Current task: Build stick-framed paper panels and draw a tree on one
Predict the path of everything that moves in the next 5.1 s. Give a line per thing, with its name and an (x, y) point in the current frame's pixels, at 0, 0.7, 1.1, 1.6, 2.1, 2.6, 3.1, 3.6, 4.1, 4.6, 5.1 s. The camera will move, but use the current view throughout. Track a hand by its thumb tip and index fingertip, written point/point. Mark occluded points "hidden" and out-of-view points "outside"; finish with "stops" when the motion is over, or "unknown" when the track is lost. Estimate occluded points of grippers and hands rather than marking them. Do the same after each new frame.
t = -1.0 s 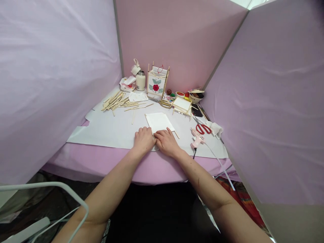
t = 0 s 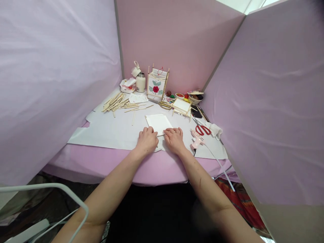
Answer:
white paper panel with stick frame: (159, 124) (160, 125) (162, 124) (163, 115) (169, 116) (169, 116) (168, 114) (168, 116) (173, 116) (168, 121) (167, 126)
left hand: (155, 138)/(156, 137) (154, 137)/(155, 135) (156, 135)/(155, 127) (163, 130)/(162, 127) (167, 135)/(165, 132) (165, 133)/(162, 132) (165, 130)/(163, 129) (168, 133)/(164, 130) (165, 128)/(163, 131) (161, 125)/(160, 126) (159, 124)/(157, 126)
right hand: (166, 135)/(162, 133) (174, 132)/(172, 128) (174, 130)/(174, 126) (176, 128)/(180, 122) (171, 135)/(170, 132) (173, 133)/(172, 133) (177, 129)/(175, 132) (172, 133)/(172, 133) (174, 131)/(175, 130) (175, 129)/(174, 130) (177, 127)/(179, 131)

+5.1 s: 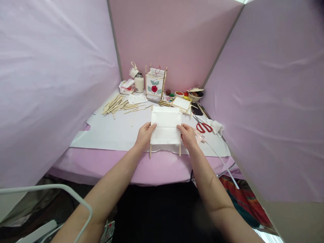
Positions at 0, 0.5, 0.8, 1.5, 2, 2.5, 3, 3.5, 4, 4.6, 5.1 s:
white paper panel with stick frame: (166, 126) (165, 132) (164, 135) (175, 121) (185, 114) (172, 115) (168, 121) (165, 127) (162, 132) (163, 127) (163, 127)
pink hot glue gun: (199, 138) (199, 138) (199, 138) (199, 138) (199, 138) (199, 138) (199, 138) (196, 135) (194, 137) (172, 144) (168, 142)
left hand: (158, 124)/(157, 126) (157, 123)/(155, 127) (155, 123)/(154, 127) (149, 117)/(156, 124) (165, 128)/(165, 131) (154, 124)/(160, 125) (146, 117)/(151, 119) unknown
right hand: (177, 126)/(179, 130) (177, 127)/(179, 130) (176, 127)/(180, 131) (189, 119)/(187, 118) (198, 121)/(196, 113) (181, 126)/(183, 122) (181, 155)/(181, 155) (193, 138)/(198, 146) (193, 145)/(193, 145) (173, 152)/(173, 149) (169, 148)/(171, 152)

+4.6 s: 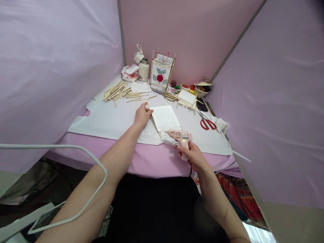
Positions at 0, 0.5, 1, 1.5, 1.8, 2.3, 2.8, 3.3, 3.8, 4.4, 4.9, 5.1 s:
pink hot glue gun: (181, 138) (175, 136) (172, 137) (172, 136) (172, 136) (172, 138) (172, 138) (177, 138) (180, 137) (184, 137) (188, 135) (188, 135)
right hand: (176, 146)/(176, 143) (171, 142)/(173, 147) (169, 142)/(173, 149) (169, 142)/(172, 150) (169, 142)/(172, 150) (170, 145)/(170, 149) (170, 145)/(171, 149) (173, 144)/(176, 151) (177, 142)/(179, 149) (179, 142)/(182, 150) (183, 140)/(184, 147) (183, 140)/(185, 147)

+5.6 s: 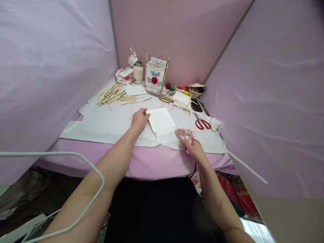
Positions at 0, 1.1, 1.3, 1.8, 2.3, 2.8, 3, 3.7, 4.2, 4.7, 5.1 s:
pink hot glue gun: (186, 134) (185, 131) (185, 131) (183, 130) (190, 128) (178, 132) (178, 132) (178, 126) (161, 121) (104, 115) (94, 117)
left hand: (148, 115)/(147, 110) (148, 115)/(147, 110) (148, 115)/(147, 110) (149, 115)/(147, 110) (149, 115)/(147, 110) (149, 115)/(147, 110) (148, 115)/(147, 110) (148, 115)/(146, 109) (162, 127)/(159, 124) (105, 120)/(105, 116) (91, 120)/(88, 117)
right hand: (182, 139)/(184, 148) (181, 136)/(184, 144) (182, 136)/(184, 144) (179, 135)/(180, 140) (185, 131)/(183, 134) (177, 135)/(178, 142) (176, 135)/(177, 142) (177, 128)/(173, 130) (162, 122)/(156, 120) (147, 166)/(143, 152) (160, 160)/(155, 151)

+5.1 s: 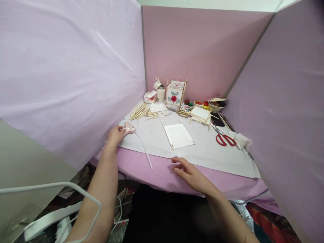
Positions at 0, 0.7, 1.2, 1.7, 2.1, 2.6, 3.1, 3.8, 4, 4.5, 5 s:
left hand: (126, 131)/(124, 129) (123, 134)/(122, 131) (164, 135)/(163, 131) (169, 134)/(169, 131) (169, 134)/(169, 132) (170, 135)/(169, 132) (170, 134)/(168, 131) (180, 153)/(181, 146) stops
right hand: (174, 169)/(171, 161) (187, 162)/(184, 155) (194, 152)/(190, 148) (185, 152)/(185, 146) (183, 152)/(184, 143) (181, 152)/(183, 142) (178, 148)/(182, 141) (181, 148)/(182, 141) (181, 147)/(183, 140) (186, 146)/(187, 141) (188, 145)/(186, 138)

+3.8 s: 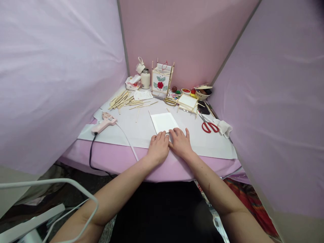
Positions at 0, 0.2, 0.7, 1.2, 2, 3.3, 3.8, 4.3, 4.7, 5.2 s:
white paper panel with stick frame: (165, 123) (164, 123) (164, 123) (165, 123) (165, 123) (175, 115) (173, 114) (176, 114) (173, 115) (178, 120)
left hand: (167, 143)/(169, 136) (166, 142)/(168, 137) (167, 144)/(167, 136) (168, 143)/(168, 134) (158, 129)/(156, 125) (173, 130)/(169, 126) (169, 127)/(167, 126) (169, 129)/(169, 128) (171, 129)/(167, 125) (172, 133)/(169, 129)
right hand: (168, 139)/(169, 131) (168, 137)/(170, 130) (173, 136)/(174, 130) (175, 135)/(173, 128) (176, 125)/(174, 126) (175, 130)/(173, 127) (179, 128)/(179, 131) (181, 128)/(181, 131) (179, 129)/(176, 128) (174, 132)/(174, 127)

